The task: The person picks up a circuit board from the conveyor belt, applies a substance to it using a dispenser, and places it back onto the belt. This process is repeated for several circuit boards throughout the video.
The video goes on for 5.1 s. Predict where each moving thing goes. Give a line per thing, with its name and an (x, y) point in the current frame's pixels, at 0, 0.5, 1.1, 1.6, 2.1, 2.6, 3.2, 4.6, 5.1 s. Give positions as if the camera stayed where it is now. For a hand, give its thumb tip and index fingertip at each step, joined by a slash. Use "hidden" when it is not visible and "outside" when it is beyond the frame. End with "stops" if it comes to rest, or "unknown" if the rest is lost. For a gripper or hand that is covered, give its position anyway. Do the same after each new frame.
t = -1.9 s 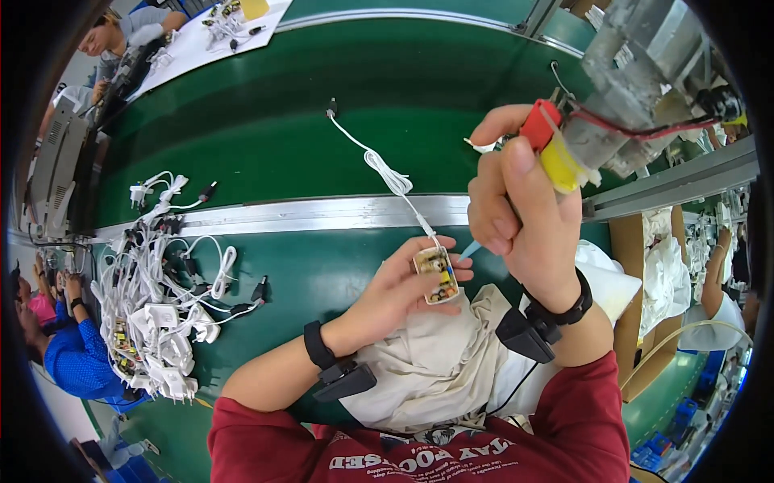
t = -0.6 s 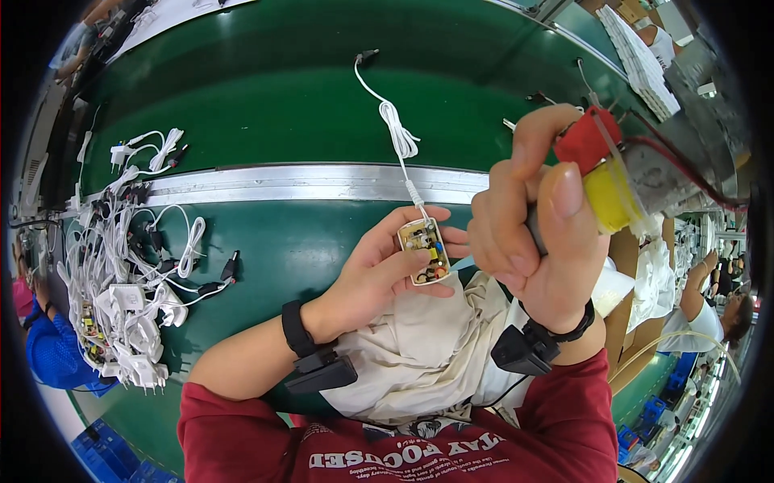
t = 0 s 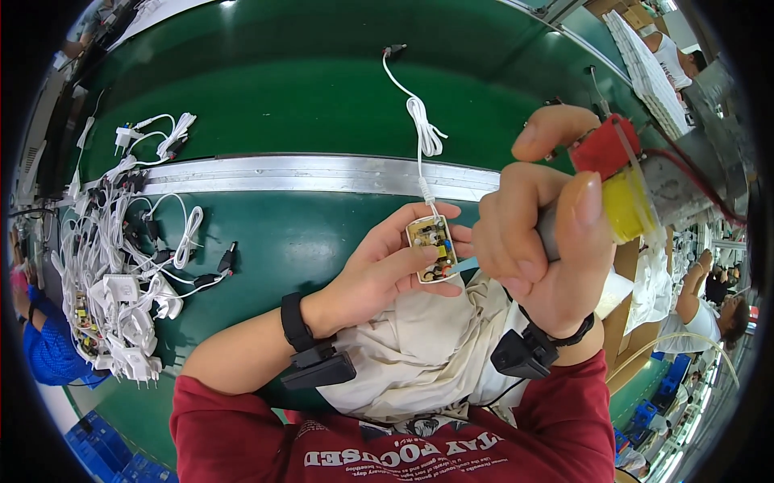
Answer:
glue dispenser with red switch and blue nozzle: (635, 202) (619, 219) (624, 206) (593, 188) (577, 191) (602, 175) (617, 170) (621, 190) (604, 213)
white adapter with circuit board and cable: (432, 249) (443, 197) (454, 135) (473, 92) stops
white adapter with circuit board and cable: (125, 136) (125, 136) (125, 136) (125, 136) (120, 58) (361, 164) (443, 265) (427, 244) (435, 251)
right hand: (602, 179)/(524, 144) (578, 206)/(518, 175) (594, 185)/(514, 144) (538, 162)/(502, 145) (512, 168)/(484, 153) (550, 143)/(507, 135) (531, 142)/(537, 143) (572, 148)/(532, 160) (553, 205)/(510, 180)

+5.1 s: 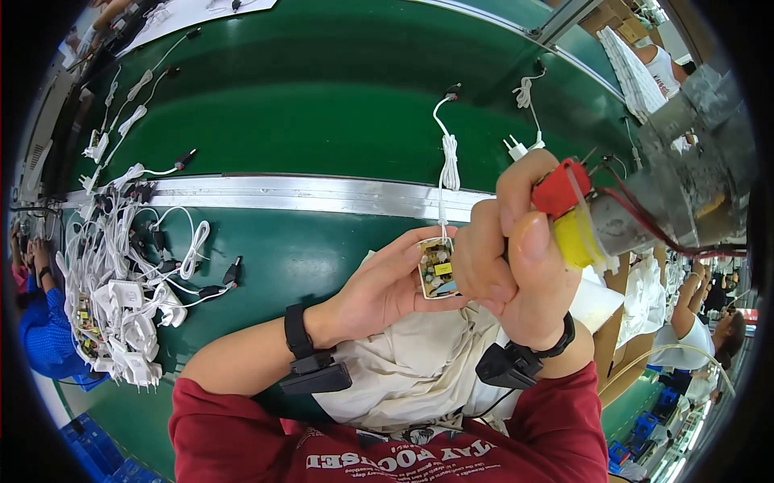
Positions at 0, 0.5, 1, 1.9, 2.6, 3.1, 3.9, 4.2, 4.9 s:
glue dispenser with red switch and blue nozzle: (584, 233) (603, 220) (590, 227) hidden (586, 209) (577, 217) (582, 206) (601, 192) (590, 200)
white adapter with circuit board and cable: (438, 268) (444, 267) (444, 233) (440, 136) stops
white adapter with circuit board and cable: (91, 181) (91, 181) (91, 181) (91, 181) (91, 181) (102, 171) (366, 217) (435, 293) (421, 293)
left hand: (418, 244)/(456, 231) (425, 241)/(457, 230) (417, 126)/(406, 94) (372, 281)/(370, 278) (384, 287)/(371, 285) (133, 147)/(122, 136) (342, 164)/(371, 160) (430, 282)/(445, 245) (432, 300)/(450, 255)
right hand: (539, 228)/(504, 206) (568, 205)/(521, 178) (548, 203)/(506, 194) unknown

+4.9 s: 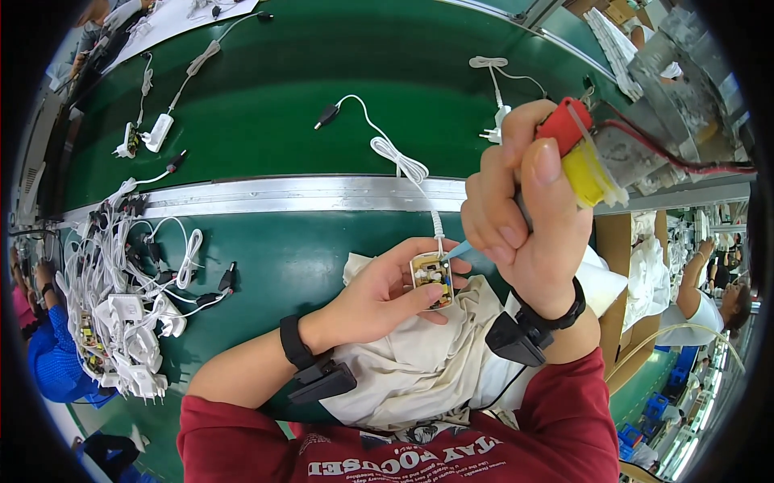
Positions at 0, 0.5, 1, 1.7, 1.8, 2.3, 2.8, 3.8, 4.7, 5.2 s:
glue dispenser with red switch and blue nozzle: (594, 170) (601, 167) (594, 200) (586, 216) (577, 229) (575, 228) (590, 228) (574, 200) (587, 171) (584, 194)
white adapter with circuit board and cable: (432, 280) (435, 285) (412, 271) (419, 280) (414, 286) (412, 275) (410, 264) (451, 121) stops
white adapter with circuit board and cable: (157, 132) (157, 132) (157, 132) (157, 132) (157, 132) (157, 132) (157, 132) (372, 200) (426, 278) (403, 259)
left hand: (440, 290)/(455, 244) (439, 284)/(454, 242) (418, 250)/(436, 222) (410, 250)/(441, 221) (408, 251)/(439, 222) unknown
right hand: (552, 124)/(511, 146) (542, 132)/(509, 138) (553, 159)/(507, 173) (543, 192)/(489, 181) (534, 213)/(486, 195) (496, 220)/(474, 198) (550, 222)/(481, 189) (507, 173)/(468, 170) (530, 144)/(502, 139) (541, 161)/(499, 173)

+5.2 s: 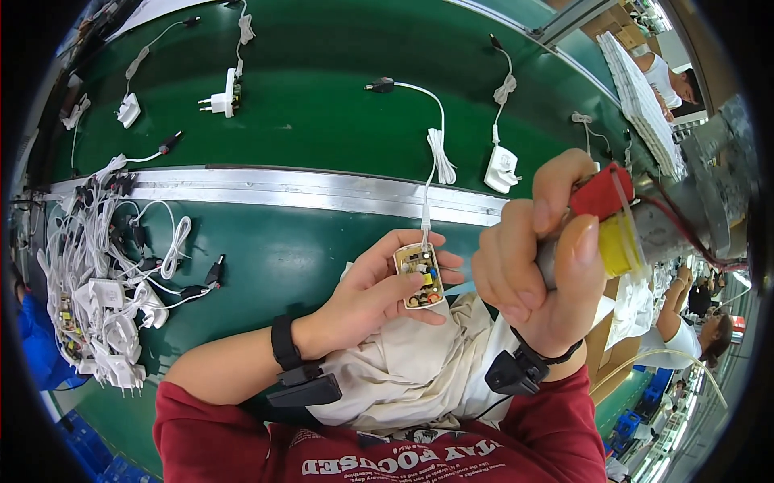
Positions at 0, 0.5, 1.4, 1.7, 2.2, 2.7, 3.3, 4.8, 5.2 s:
glue dispenser with red switch and blue nozzle: (624, 243) (621, 234) (579, 219) (577, 209) (560, 208) (589, 198) (581, 196) (574, 248) (576, 245)
white adapter with circuit board and cable: (418, 275) (423, 266) (424, 253) (434, 207) (457, 126) stops
white adapter with circuit board and cable: (225, 94) (225, 94) (225, 94) (225, 94) (334, 163) (428, 228) (431, 280) (416, 272) (418, 273)
left hand: (419, 276)/(440, 240) (419, 267)/(440, 235) (411, 250)/(437, 228) (424, 212)/(437, 179) (376, 88)/(357, 57) (383, 212)/(384, 197) (428, 297)/(444, 253) (406, 267)/(434, 233) (407, 264)/(434, 233)
right hand: (597, 208)/(540, 205) (598, 219)/(542, 201) (541, 210)/(495, 194) (555, 201)/(488, 170) (528, 189)/(480, 173) (561, 166)/(512, 158) (549, 165)/(510, 169) (542, 247)/(493, 218) (533, 242)/(486, 207)

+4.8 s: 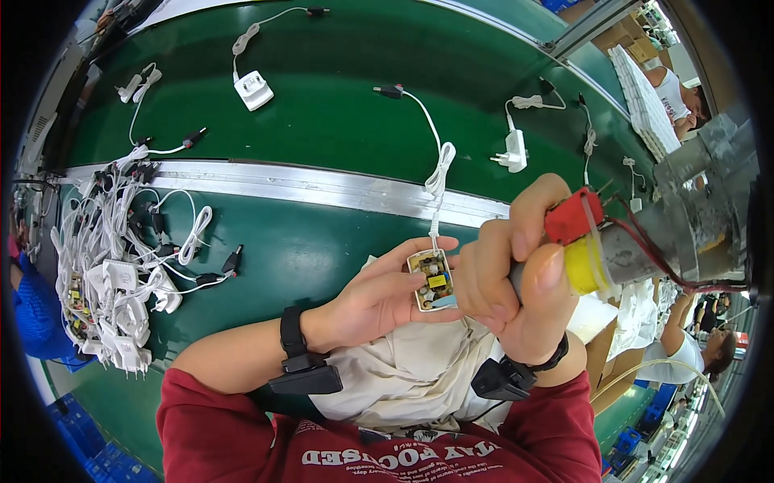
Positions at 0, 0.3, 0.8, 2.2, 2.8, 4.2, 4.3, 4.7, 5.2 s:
glue dispenser with red switch and blue nozzle: (591, 263) (594, 261) (601, 248) hidden (629, 228) (622, 228) (619, 239) (609, 248) (599, 265)
white adapter with circuit board and cable: (432, 280) (433, 281) (437, 224) (495, 181) (495, 181) (495, 181) (495, 181) (495, 181) hidden
white adapter with circuit board and cable: (253, 91) (253, 91) (253, 91) (309, 108) (420, 293) (428, 299) (423, 292) (417, 286) (428, 287)
left hand: (422, 275)/(453, 243) (423, 272)/(453, 243) (439, 221)/(455, 190) (322, 125)/(302, 95) (417, 250)/(428, 229) (441, 298)/(456, 261) (434, 285)/(450, 251) (424, 276)/(443, 245) (425, 279)/(452, 244)
right hand: (560, 260)/(513, 230) (551, 255)/(506, 218) (575, 246)/(519, 207) unknown

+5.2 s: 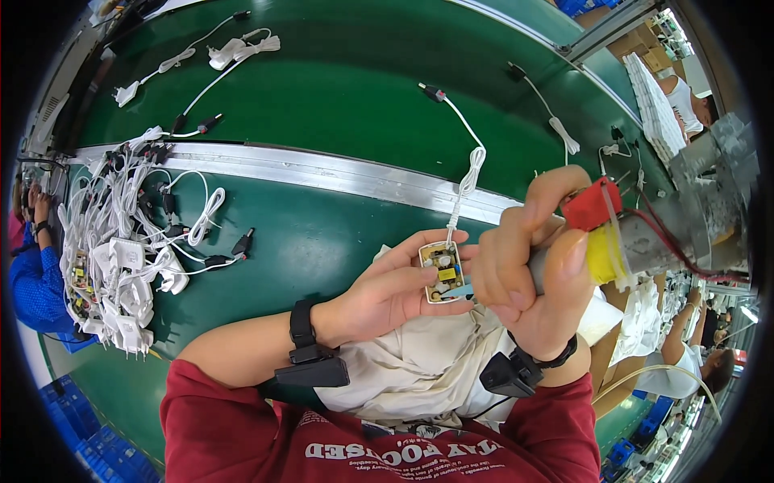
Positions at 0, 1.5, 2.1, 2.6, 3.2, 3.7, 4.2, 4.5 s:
glue dispenser with red switch and blue nozzle: (610, 252) (618, 237) (604, 235) (602, 233) (611, 215) stops
white adapter with circuit board and cable: (443, 272) (460, 120) (533, 146) (533, 146) (533, 146) (533, 146) (533, 146) hidden
white adapter with circuit board and cable: (226, 53) (226, 53) (271, 36) outside (458, 271) (446, 288) stops
left hand: (435, 268)/(462, 236) (469, 157)/(479, 120) (281, 56)/(275, 37) outside (426, 249)/(445, 227) (440, 290)/(464, 251) stops
right hand: (589, 238)/(534, 214) (595, 210)/(544, 191) (572, 210)/(530, 196) (570, 208)/(530, 196) (582, 180)/(541, 178) (586, 178)/(541, 171) unknown

